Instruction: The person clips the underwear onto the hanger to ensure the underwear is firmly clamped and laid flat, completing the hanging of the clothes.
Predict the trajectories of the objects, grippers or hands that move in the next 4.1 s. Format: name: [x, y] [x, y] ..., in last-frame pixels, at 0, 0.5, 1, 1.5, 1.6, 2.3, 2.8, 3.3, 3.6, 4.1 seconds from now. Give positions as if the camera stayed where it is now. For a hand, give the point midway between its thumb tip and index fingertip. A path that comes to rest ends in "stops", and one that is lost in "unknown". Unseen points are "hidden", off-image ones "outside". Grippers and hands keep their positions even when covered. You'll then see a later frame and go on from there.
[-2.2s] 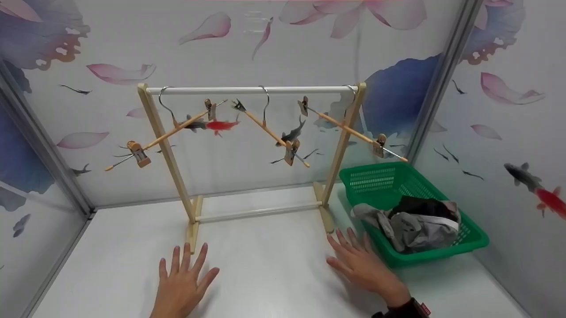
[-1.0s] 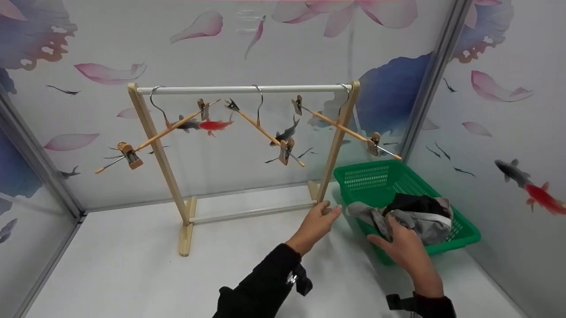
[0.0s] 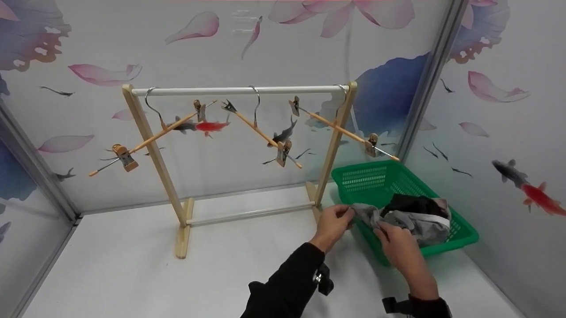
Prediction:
gray boxer briefs: [407, 224] [381, 216] [363, 209] [346, 210] [343, 209] [353, 233] [348, 234] [345, 237] [275, 258] [264, 258]
left hand: [357, 209] [347, 190] [328, 186] [306, 192] [302, 197] [289, 245] [281, 247] [274, 244] [266, 239] [249, 233]
right hand: [378, 231] [376, 226] [374, 224] [370, 202] [365, 198] [296, 236] [287, 246] [290, 253] [292, 254] [293, 257]

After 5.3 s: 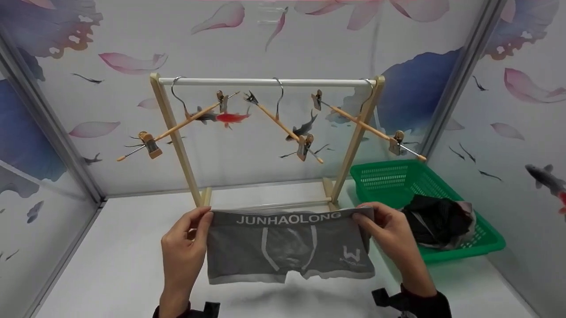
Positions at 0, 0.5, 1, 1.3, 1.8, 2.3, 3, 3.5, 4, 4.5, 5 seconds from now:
gray boxer briefs: [289, 245] [294, 252] [292, 258] [290, 259] [289, 264] [288, 265] [288, 265] [286, 270] [286, 270] stops
left hand: [217, 212] [223, 219] [237, 232] [236, 234] [238, 241] [256, 234] [267, 266] [265, 273] [270, 267] [271, 275] [269, 280]
right hand: [357, 215] [362, 214] [347, 222] [342, 226] [340, 234] [330, 234] [323, 262] [320, 269] [321, 265] [318, 273] [318, 276]

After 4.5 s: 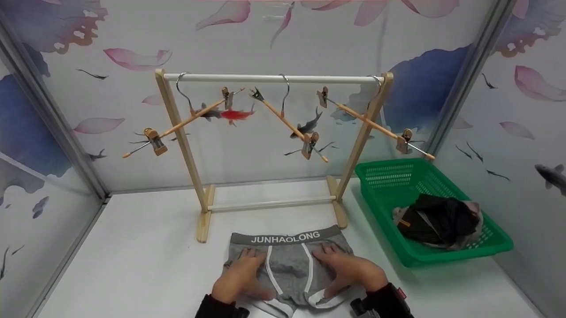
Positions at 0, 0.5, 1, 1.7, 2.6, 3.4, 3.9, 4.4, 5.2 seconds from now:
gray boxer briefs: [288, 269] [287, 270] [289, 271] [300, 284] stops
wooden clip hanger: [191, 118] [191, 118] [191, 118] [191, 118] [191, 118] [194, 118] [193, 112] [213, 138] [262, 212]
left hand: [275, 273] [272, 278] [282, 285] [243, 244] [156, 143] [178, 147] [182, 142] [201, 164] [238, 188]
right hand: [322, 272] [322, 274] [321, 276] [276, 197] [213, 127] [197, 129] [190, 124] [217, 148] [276, 224]

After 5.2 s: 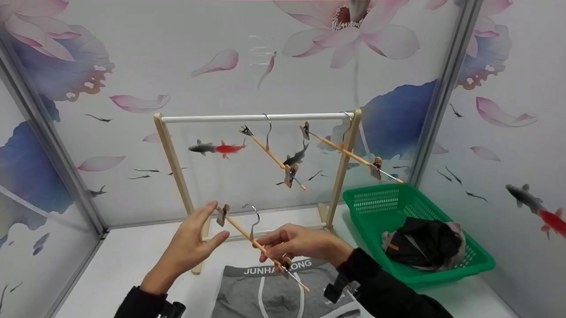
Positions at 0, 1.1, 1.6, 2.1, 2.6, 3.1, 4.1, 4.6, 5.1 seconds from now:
gray boxer briefs: [279, 291] [279, 291] [279, 291] [279, 291] [279, 291] [279, 291] [279, 291] [276, 307] [274, 304]
wooden clip hanger: [252, 240] [264, 237] [275, 235] [280, 237] [283, 246] [285, 253] [285, 256] [280, 258] [289, 256]
left hand: [228, 217] [236, 229] [249, 233] [256, 239] [259, 246] [262, 252] [256, 249] [239, 259] unknown
right hand: [263, 250] [301, 226] [313, 223] [321, 225] [319, 237] [317, 246] [316, 242] [274, 245] [260, 261]

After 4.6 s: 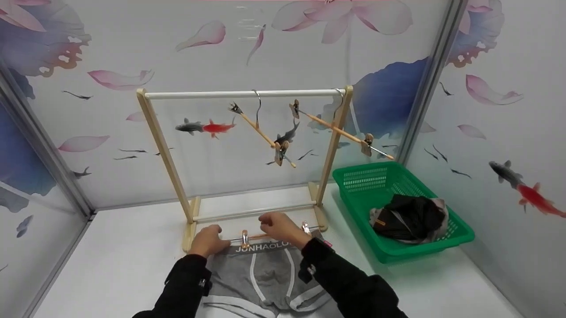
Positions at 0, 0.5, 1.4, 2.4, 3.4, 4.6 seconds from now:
wooden clip hanger: [272, 235] [280, 233] [284, 227] [274, 223] [274, 225] [279, 228]
right hand: [265, 223] [251, 239] [247, 223] [248, 212] [248, 213] [315, 210]

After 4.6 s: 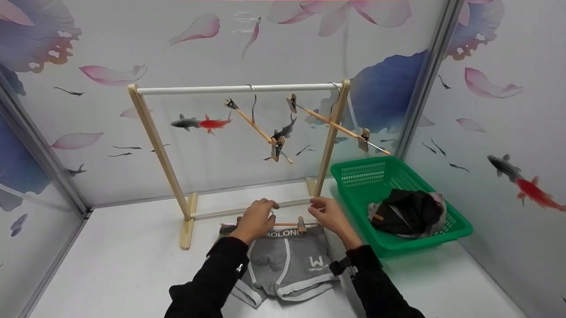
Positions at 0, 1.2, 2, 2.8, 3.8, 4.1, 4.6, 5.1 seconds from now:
gray boxer briefs: [272, 264] [285, 262] [287, 263] [288, 263] [285, 259] stops
left hand: [280, 212] [302, 225] [305, 224] [307, 218] [308, 212] stops
right hand: [313, 206] [321, 235] [318, 237] [322, 233] [317, 222] stops

